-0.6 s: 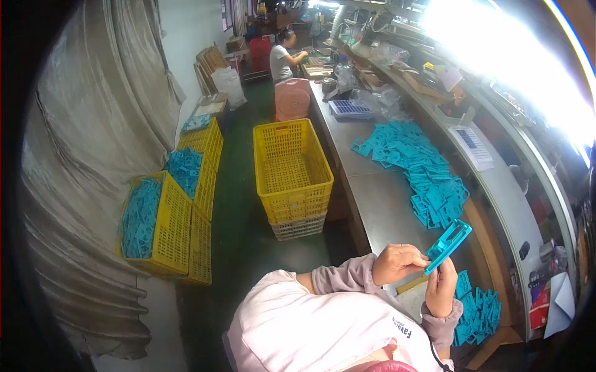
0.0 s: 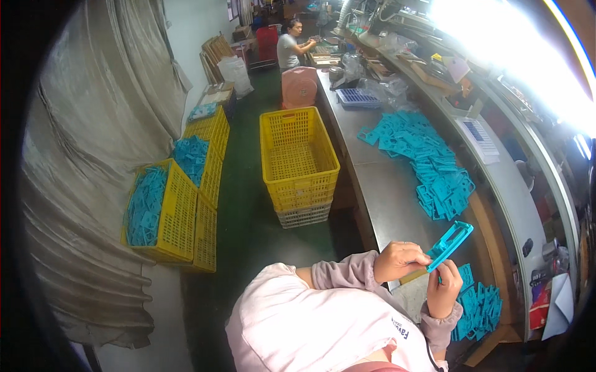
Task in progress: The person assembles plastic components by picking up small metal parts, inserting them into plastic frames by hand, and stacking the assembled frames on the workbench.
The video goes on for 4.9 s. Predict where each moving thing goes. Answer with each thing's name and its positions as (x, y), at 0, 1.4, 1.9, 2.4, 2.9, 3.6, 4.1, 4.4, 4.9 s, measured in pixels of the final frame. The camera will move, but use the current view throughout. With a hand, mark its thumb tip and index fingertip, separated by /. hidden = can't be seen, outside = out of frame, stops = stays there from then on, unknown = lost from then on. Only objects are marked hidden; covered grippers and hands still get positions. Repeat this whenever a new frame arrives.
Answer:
teal plastic frame: (450, 246) (469, 258) (472, 259) (477, 239) (481, 249) (437, 245) (427, 289) (432, 291) (435, 272)
left hand: (423, 267)/(426, 262) (444, 277)/(445, 270) (445, 275)/(449, 272) (450, 265)/(455, 255) (451, 264)/(457, 259) (424, 251)/(426, 243) (419, 282)/(421, 280) (423, 285)/(426, 282) (426, 268)/(427, 262)
right hand: (434, 269)/(435, 265) (452, 278)/(455, 276) (455, 274)/(451, 269) (461, 266)/(467, 260) (464, 265)/(463, 268) (430, 300)/(430, 301) (408, 310)/(407, 311) (406, 310)/(404, 311) (435, 205)/(435, 204)

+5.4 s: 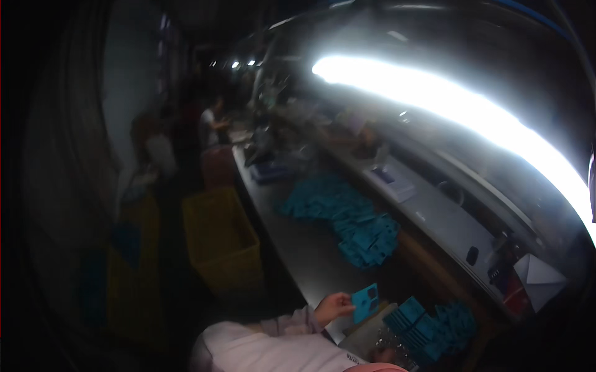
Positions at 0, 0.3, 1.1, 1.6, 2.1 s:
teal plastic frame: (365, 303) (373, 294) (360, 273) (352, 273) (366, 290)
left hand: (352, 307)/(352, 300) (361, 302)/(360, 294) (352, 298)/(350, 286) (340, 302)/(337, 295) (348, 316)/(345, 312)
right hand: (379, 347)/(381, 345) (397, 324)/(398, 324) (358, 298)/(357, 294) (351, 299)/(349, 297) (360, 313)/(361, 310)

